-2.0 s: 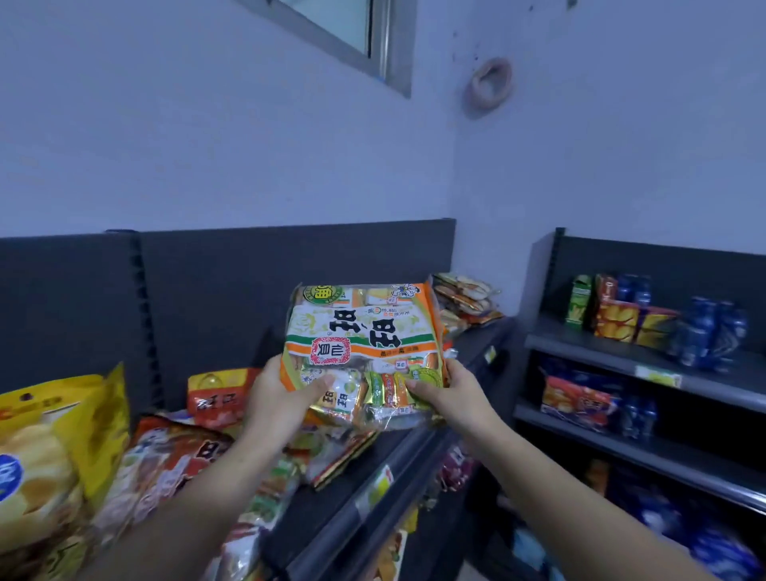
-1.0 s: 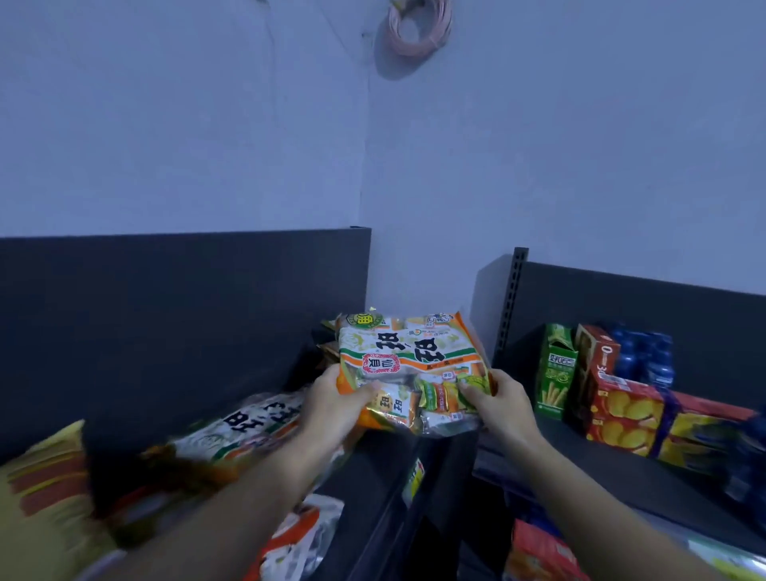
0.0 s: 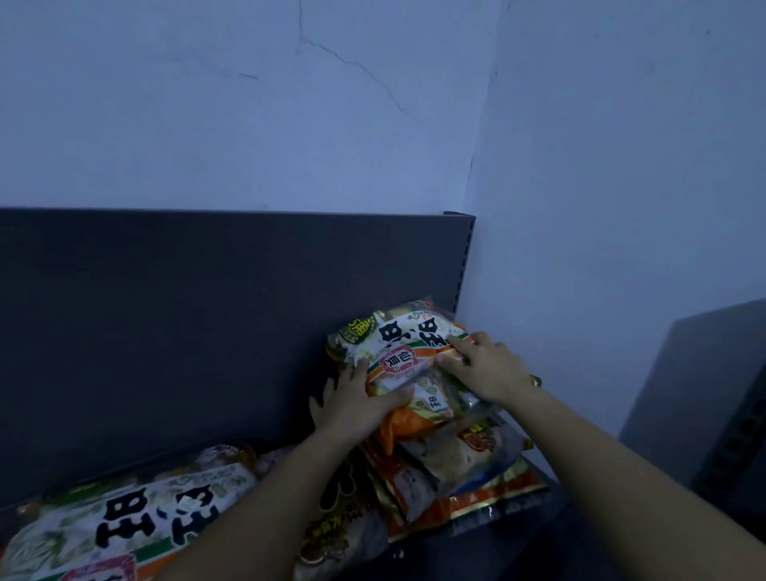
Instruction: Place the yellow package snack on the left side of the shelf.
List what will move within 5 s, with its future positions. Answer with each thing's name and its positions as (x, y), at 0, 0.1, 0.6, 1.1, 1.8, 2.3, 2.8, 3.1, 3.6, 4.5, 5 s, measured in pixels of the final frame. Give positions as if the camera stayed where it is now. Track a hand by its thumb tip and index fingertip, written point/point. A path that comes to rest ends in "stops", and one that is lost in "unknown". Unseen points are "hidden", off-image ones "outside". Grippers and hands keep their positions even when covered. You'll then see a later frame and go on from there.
white and orange rice cracker bag: (405, 365) (408, 363) (438, 386) (435, 401) (387, 457) stops
white and orange rice cracker bag: (132, 533) (132, 533) (132, 533) (132, 533) (167, 556) (230, 501) (297, 478) (311, 465) (319, 441) stops
left hand: (414, 385)/(365, 353) (416, 382)/(366, 352) (430, 393)/(375, 360) (338, 394)/(291, 365) outside (133, 561)/(108, 545) (212, 530)/(163, 502) outside outside unknown
right hand: (436, 353)/(447, 334) (437, 353)/(446, 335) (431, 371)/(443, 342) (406, 387)/(409, 354) (187, 548)/(232, 479) (253, 506)/(262, 471) (320, 474)/(336, 496) (229, 494)/(226, 467) outside unknown

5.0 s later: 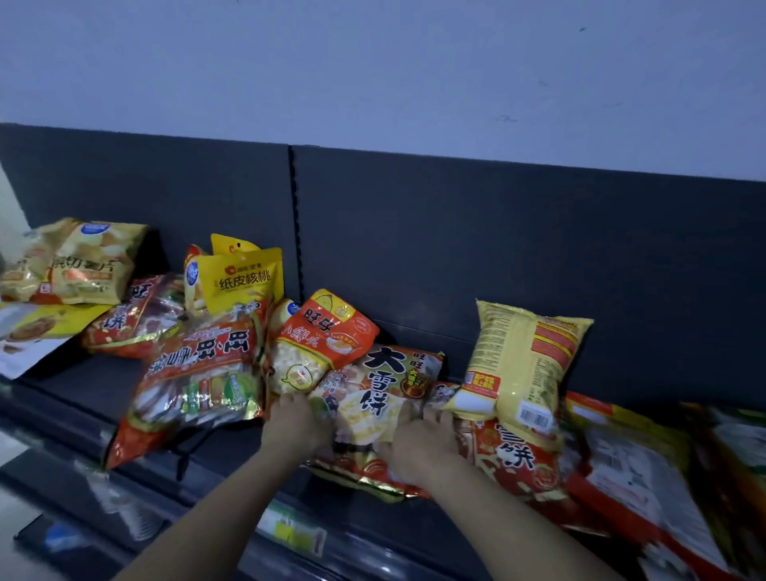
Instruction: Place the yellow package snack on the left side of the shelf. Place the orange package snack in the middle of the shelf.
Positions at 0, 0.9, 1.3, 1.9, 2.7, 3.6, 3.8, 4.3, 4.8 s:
pale large snow cracker bag: (369, 413) (384, 338) (515, 311) outside outside stops
red snow cracker bag: (197, 377) (197, 377) (197, 377) hidden hidden (176, 376) (179, 369) (184, 348) (395, 341)
left hand: (335, 416)/(297, 395) (348, 329)/(315, 325) (488, 323)/(449, 310) outside (638, 449)/(635, 383) (153, 445)/(133, 393) (173, 436)/(139, 381) (185, 408)/(173, 374) (390, 411)/(386, 342)
right hand: (379, 435)/(410, 391) (398, 350)/(432, 317) (559, 341)/(585, 308) outside (674, 463)/(681, 398) (226, 435)/(249, 351) (215, 425)/(235, 344) (237, 395)/(247, 328) (458, 424)/(493, 340)

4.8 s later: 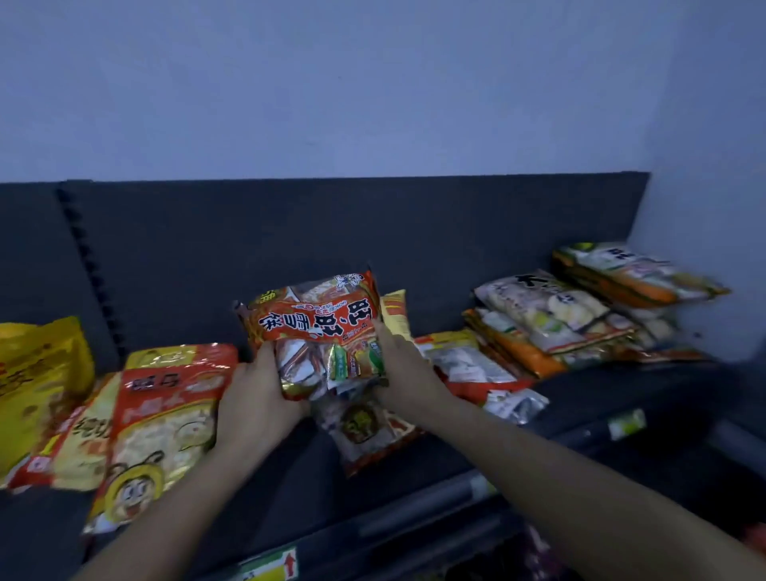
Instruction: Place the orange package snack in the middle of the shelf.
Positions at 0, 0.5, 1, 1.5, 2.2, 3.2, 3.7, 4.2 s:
red snow cracker bag: (321, 335) (522, 277) (545, 265) (537, 277) (543, 281) stops
red snow cracker bag: (365, 429) (365, 429) (365, 429) (365, 429) (365, 429) (382, 395) (309, 424) (312, 330)
yellow potato chip bag: (395, 314) (395, 314) (395, 314) (395, 314) (380, 336) (386, 362) stops
left hand: (323, 400)/(289, 350) (554, 304)/(501, 270) (588, 272)/(565, 233) (584, 304)/(543, 254) (325, 393)/(287, 347) (393, 431)/(349, 383) (317, 489)/(256, 413) (307, 387)/(258, 329)
right hand: (371, 383)/(372, 312) (565, 307)/(572, 251) (597, 285)/(583, 254) (589, 302)/(580, 257) (391, 373)/(370, 328) (407, 414)/(398, 366) (355, 461)/(344, 392) (349, 339)/(342, 281)

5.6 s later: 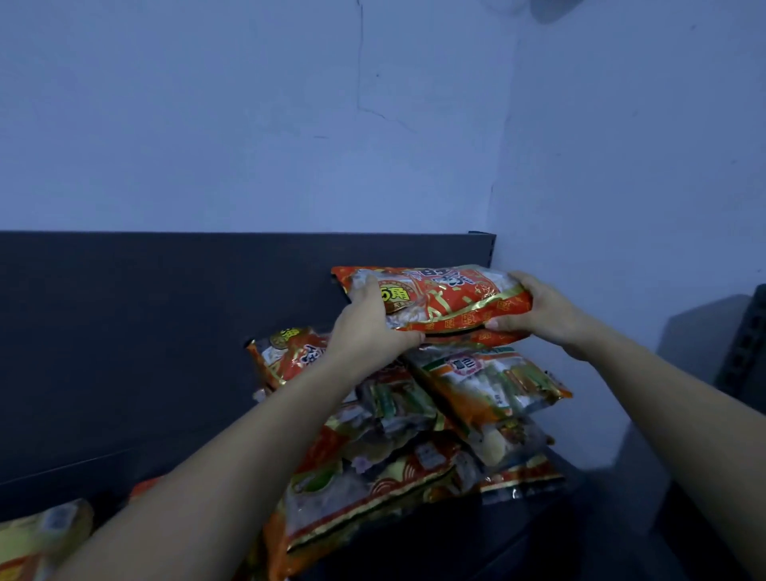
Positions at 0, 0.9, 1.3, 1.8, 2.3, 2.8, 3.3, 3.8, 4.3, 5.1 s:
red snow cracker bag: (341, 389) (341, 389) (348, 390) (349, 366) stops
red snow cracker bag: (433, 303) (446, 328) (469, 333) (367, 361) stops
left hand: (426, 332)/(382, 275) (451, 355)/(408, 308) (340, 356)/(312, 337) outside outside unknown
right hand: (490, 327)/(500, 285) (490, 343)/(486, 305) (394, 334)/(379, 308) (43, 524)/(33, 464) outside unknown

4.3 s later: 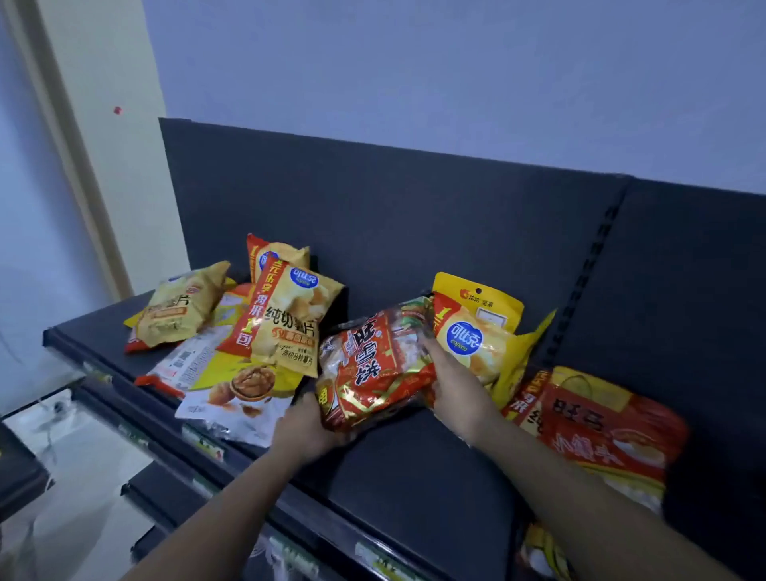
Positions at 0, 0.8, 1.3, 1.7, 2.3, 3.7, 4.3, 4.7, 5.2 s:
red snow cracker bag: (377, 363) (400, 315) (535, 303) outside hidden outside outside hidden hidden
left hand: (368, 442)/(324, 398) (352, 361)/(333, 301) (504, 359)/(459, 287) outside unknown
right hand: (434, 390)/(417, 332) (419, 376)/(464, 313) (579, 377)/(645, 314) outside unknown

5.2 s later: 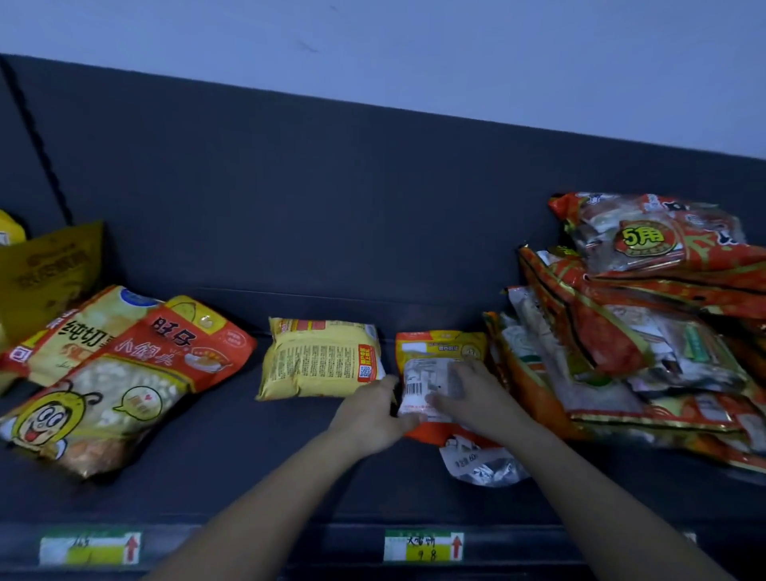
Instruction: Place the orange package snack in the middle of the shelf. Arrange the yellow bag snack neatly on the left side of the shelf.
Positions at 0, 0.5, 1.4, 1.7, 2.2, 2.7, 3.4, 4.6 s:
orange and yellow pouch with white label: (437, 386) (432, 380) (362, 386) (365, 384) (338, 404) stops
orange snack pouch with cartoon bee: (132, 383) (132, 383) (132, 383) (132, 383) (143, 376) (144, 373) (155, 297) (378, 351)
left hand: (426, 416)/(404, 386) (428, 435)/(425, 390) (371, 438)/(342, 368) (376, 436)/(352, 375) (123, 381)/(89, 363) (71, 480)/(65, 395) (77, 407)/(44, 333) (443, 463)/(464, 397)
right hand: (426, 393)/(442, 365) (413, 410)/(432, 364) (361, 421)/(378, 372) (368, 419)/(381, 387) (151, 443)/(199, 369) (38, 479)/(151, 362) (102, 399)/(180, 289) (441, 453)/(447, 407)

